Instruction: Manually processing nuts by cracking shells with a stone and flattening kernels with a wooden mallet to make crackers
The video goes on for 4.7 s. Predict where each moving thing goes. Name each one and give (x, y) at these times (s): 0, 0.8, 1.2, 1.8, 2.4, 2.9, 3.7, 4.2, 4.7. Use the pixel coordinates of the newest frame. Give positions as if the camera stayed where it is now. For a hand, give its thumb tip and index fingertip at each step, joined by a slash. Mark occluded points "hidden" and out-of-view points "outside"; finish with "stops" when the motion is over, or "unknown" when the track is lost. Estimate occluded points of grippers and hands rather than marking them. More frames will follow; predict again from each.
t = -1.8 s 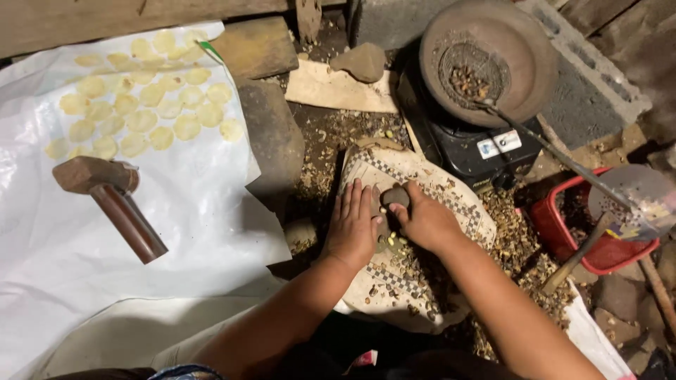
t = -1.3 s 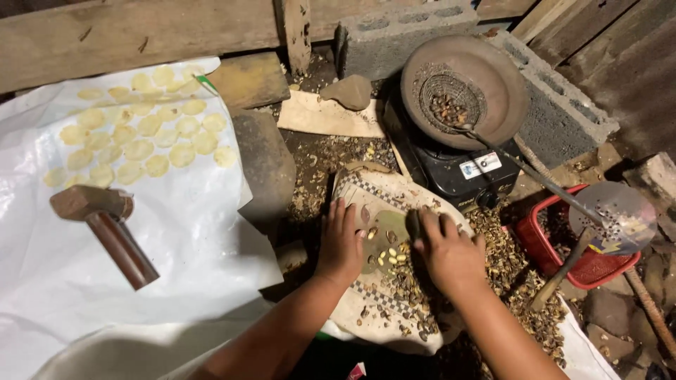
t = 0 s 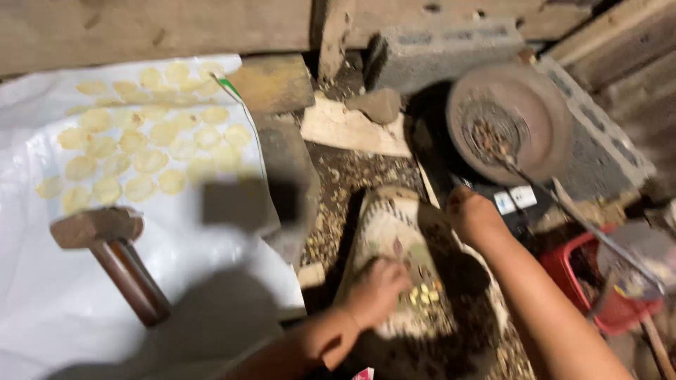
brown wooden mallet: (113, 255) (113, 255) (113, 255) (113, 255) (113, 255) (113, 255) (117, 243) (201, 255) (132, 209)
handful of pale shelled kernels: (425, 293) (425, 293) (424, 293) hidden hidden (417, 294) (41, 247) (70, 238) (91, 231)
left hand: (395, 293)/(407, 283) (394, 280)/(399, 292) (409, 297)/(409, 300) (397, 264)/(398, 259) (390, 276)/(390, 297) (417, 269)/(417, 280) (33, 230)/(37, 216) (86, 237)/(79, 231) (135, 214)/(131, 211)
right hand: (449, 210)/(452, 205) (448, 292)/(451, 288) (434, 299)/(434, 285) (416, 279)/(412, 273) (416, 271)/(414, 264) (448, 300)/(432, 290) (112, 254)/(140, 238) (198, 267)/(213, 243) (132, 220)/(146, 224)

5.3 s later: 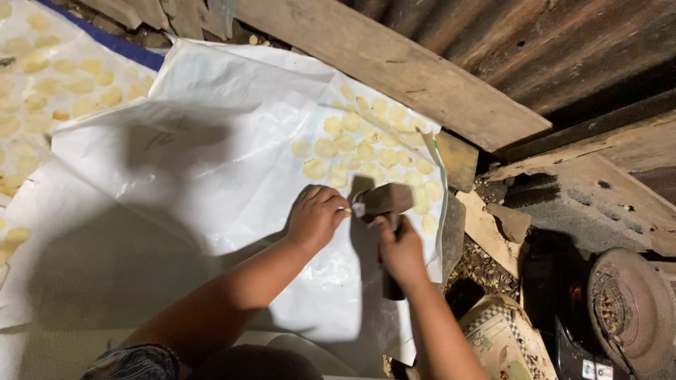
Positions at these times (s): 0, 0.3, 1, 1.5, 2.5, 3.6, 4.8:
brown wooden mallet: (388, 220) (416, 223) (386, 218) (420, 190) (350, 212) (317, 197) (331, 182)
handful of pale shelled kernels: (344, 210) hidden hidden hidden hidden hidden (260, 173)
left hand: (343, 215)/(342, 208) (334, 208)/(334, 201) (317, 209)/(320, 199) (323, 202)/(322, 197) (306, 192)/(308, 183) (280, 199)/(279, 189) (258, 172)/(260, 160)
right hand: (379, 220)/(388, 227) (393, 227)/(401, 225) (371, 221)/(382, 231) (404, 196)/(402, 210) (355, 212)/(361, 223) (307, 199)/(325, 209) (319, 187)/(336, 199)

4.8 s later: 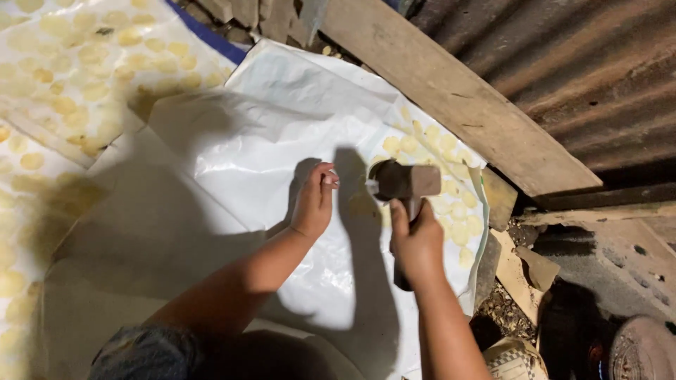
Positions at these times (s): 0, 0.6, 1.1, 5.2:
brown wooden mallet: (405, 203) (375, 208) (441, 168) (410, 279)
left hand: (328, 178)/(333, 167) (330, 206)/(328, 202) (333, 193)/(337, 167) outside/(527, 372)
right hand: (390, 205)/(400, 218) (365, 211)/(380, 218) (413, 181)/(402, 195) (627, 369)/(624, 366)

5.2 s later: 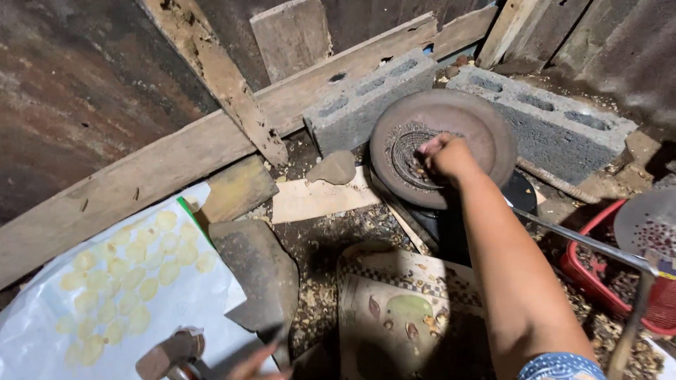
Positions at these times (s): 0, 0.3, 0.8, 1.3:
rounded grey stone: hidden (474, 345) (470, 345) (446, 343)
handful of roasted brown nuts: (425, 158) (404, 343) hidden hidden
left hand: (286, 351)/(295, 315) (357, 241)/(381, 236) (419, 339)/(416, 331) (410, 340)/(409, 332)
right hand: (428, 149)/(427, 149) (415, 198)/(408, 201) (468, 369)/(459, 324) (446, 350)/(440, 318)

